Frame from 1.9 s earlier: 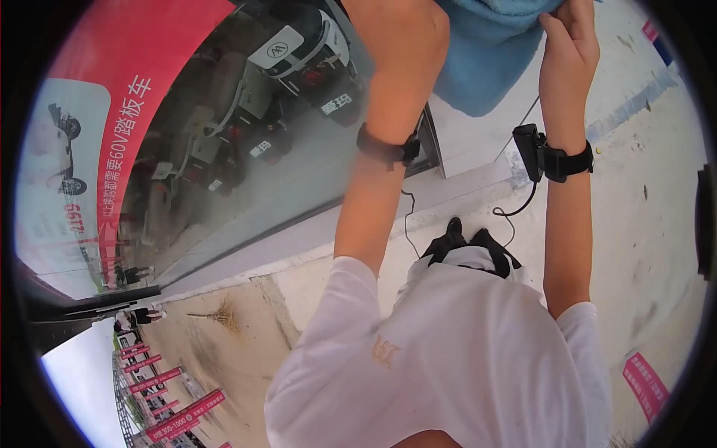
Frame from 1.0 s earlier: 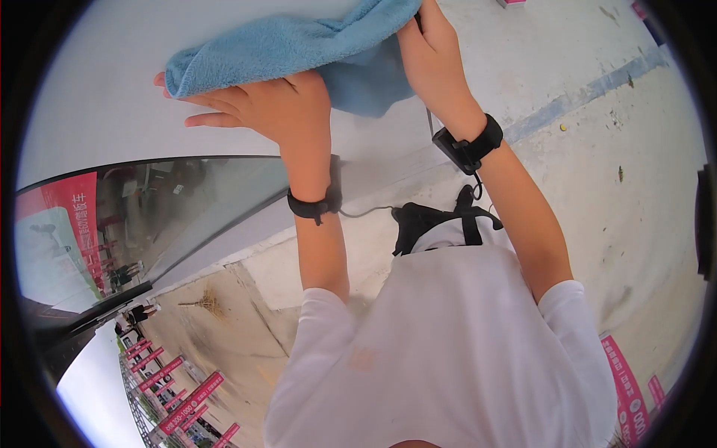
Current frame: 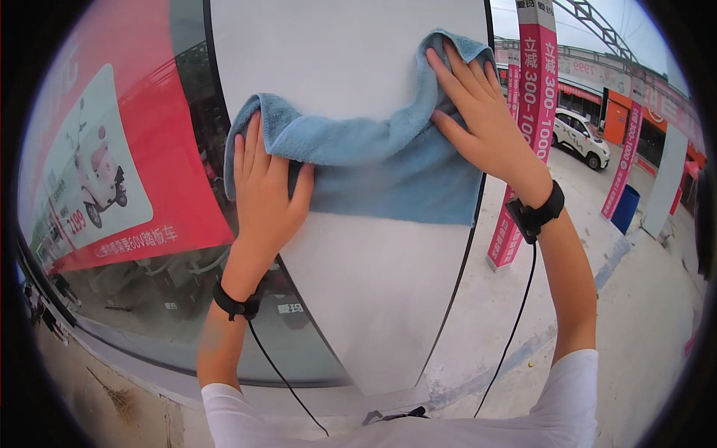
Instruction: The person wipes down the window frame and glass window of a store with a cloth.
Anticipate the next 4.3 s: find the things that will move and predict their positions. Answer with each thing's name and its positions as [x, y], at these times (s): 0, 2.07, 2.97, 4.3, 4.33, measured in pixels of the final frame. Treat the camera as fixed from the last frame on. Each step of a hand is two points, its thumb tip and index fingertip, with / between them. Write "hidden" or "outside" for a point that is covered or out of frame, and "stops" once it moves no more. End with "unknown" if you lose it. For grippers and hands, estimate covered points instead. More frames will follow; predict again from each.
blue cloth: [370, 162] [347, 141] [353, 287] [357, 316] [353, 322]
left hand: [303, 165]/[286, 124] [280, 88]/[245, 52] [345, 288]/[316, 251] [351, 320]/[342, 298] [351, 329]/[343, 310]
right hand: [440, 112]/[433, 55] [385, 121]/[372, 76] [396, 276]/[419, 236] [351, 316]/[379, 281] [352, 325]/[372, 292]

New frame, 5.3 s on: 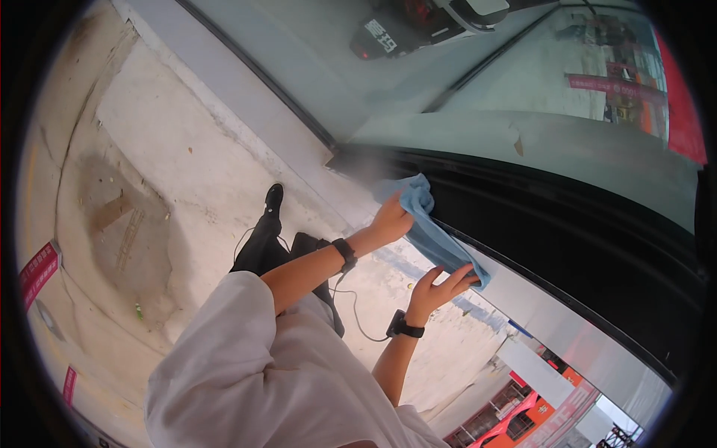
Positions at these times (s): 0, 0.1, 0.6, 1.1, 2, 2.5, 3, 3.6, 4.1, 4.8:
blue cloth: [431, 233] [470, 250] [431, 225] [516, 287] [507, 272] [467, 274] [471, 296] [496, 300] [461, 248] [416, 238]
left hand: [415, 213]/[422, 201] [463, 250]/[477, 229] [422, 227]/[429, 208] [510, 288]/[549, 282] [505, 289]/[538, 300] [471, 282]/[495, 287] [460, 273]/[484, 277] [474, 273]/[509, 283] [453, 250]/[483, 252] [412, 247]/[439, 260]
right hand: [448, 270]/[479, 268] [485, 296]/[516, 306] [436, 247]/[475, 250] [503, 291]/[527, 297] [498, 255]/[499, 245] [469, 262]/[472, 245] [488, 283]/[514, 270] [512, 289]/[533, 284] [477, 247]/[486, 236] [418, 225]/[420, 219]

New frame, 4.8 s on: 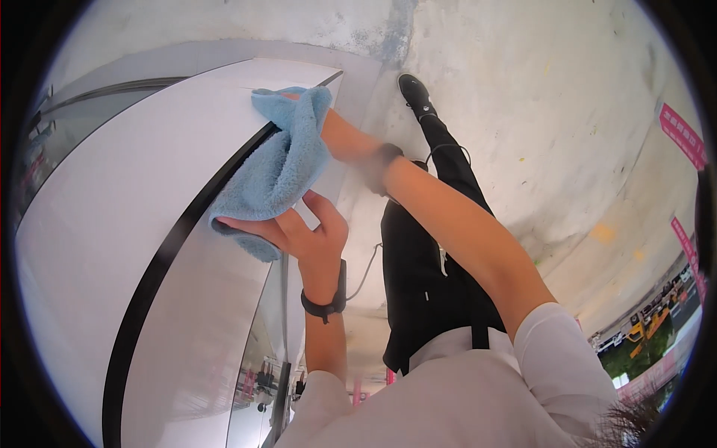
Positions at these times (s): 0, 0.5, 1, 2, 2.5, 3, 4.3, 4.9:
blue cloth: [280, 168] outside outside hidden hidden hidden hidden [227, 442]
left hand: [297, 194]/[255, 186] outside outside/[174, 443] unknown

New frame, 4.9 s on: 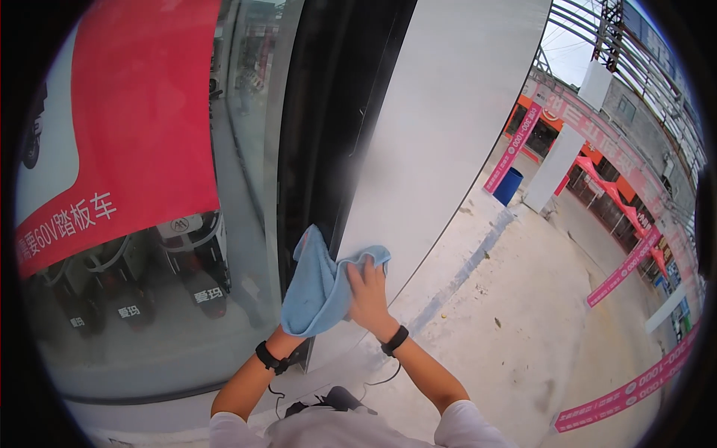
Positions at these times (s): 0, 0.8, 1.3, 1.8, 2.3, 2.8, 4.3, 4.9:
blue cloth: [323, 289] [351, 299] [348, 299] [347, 302] [351, 294] [362, 291] [337, 315] [365, 311]
left hand: [342, 278]/[311, 229] [358, 291]/[320, 263] [351, 287]/[311, 275] [351, 290]/[307, 280] [361, 285]/[307, 264] [368, 282]/[316, 265] [339, 301]/[315, 289] [350, 298]/[331, 283]
right hand: [346, 284]/[349, 257] [377, 278]/[399, 243] [386, 278]/[413, 238] unknown

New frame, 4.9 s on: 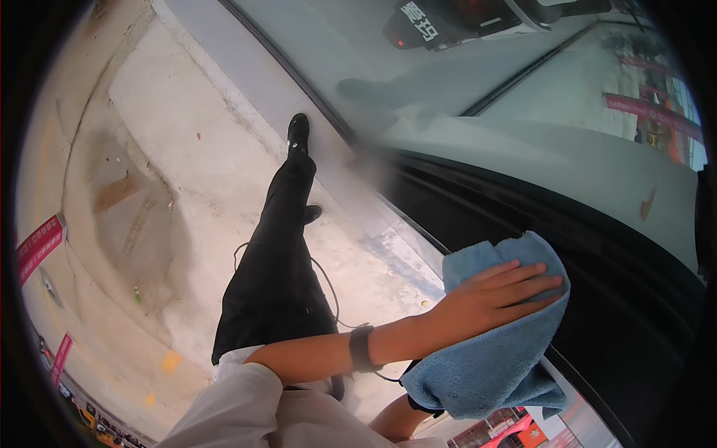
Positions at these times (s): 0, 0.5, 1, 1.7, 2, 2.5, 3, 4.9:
blue cloth: [493, 347] [405, 247] [402, 245] [443, 315] [456, 359] hidden hidden hidden
left hand: [517, 323]/[544, 290] [417, 244]/[414, 210] [412, 232]/[416, 214] [478, 340]/[489, 294] [422, 383]/[447, 335] unknown
right hand: [486, 344]/[531, 369] [435, 303]/[468, 305] [419, 291]/[453, 303] [440, 324]/[486, 333] [480, 364]/[527, 377] [604, 412]/[634, 405] unknown

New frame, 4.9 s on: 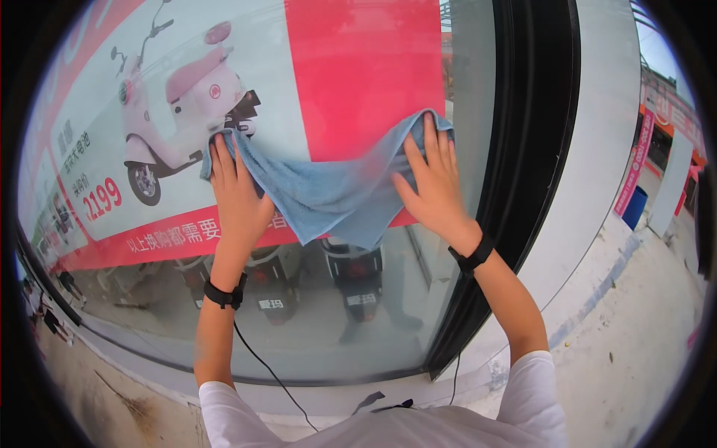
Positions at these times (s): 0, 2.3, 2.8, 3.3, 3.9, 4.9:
blue cloth: [336, 193] hidden [280, 249] [294, 294] [278, 303] [298, 300]

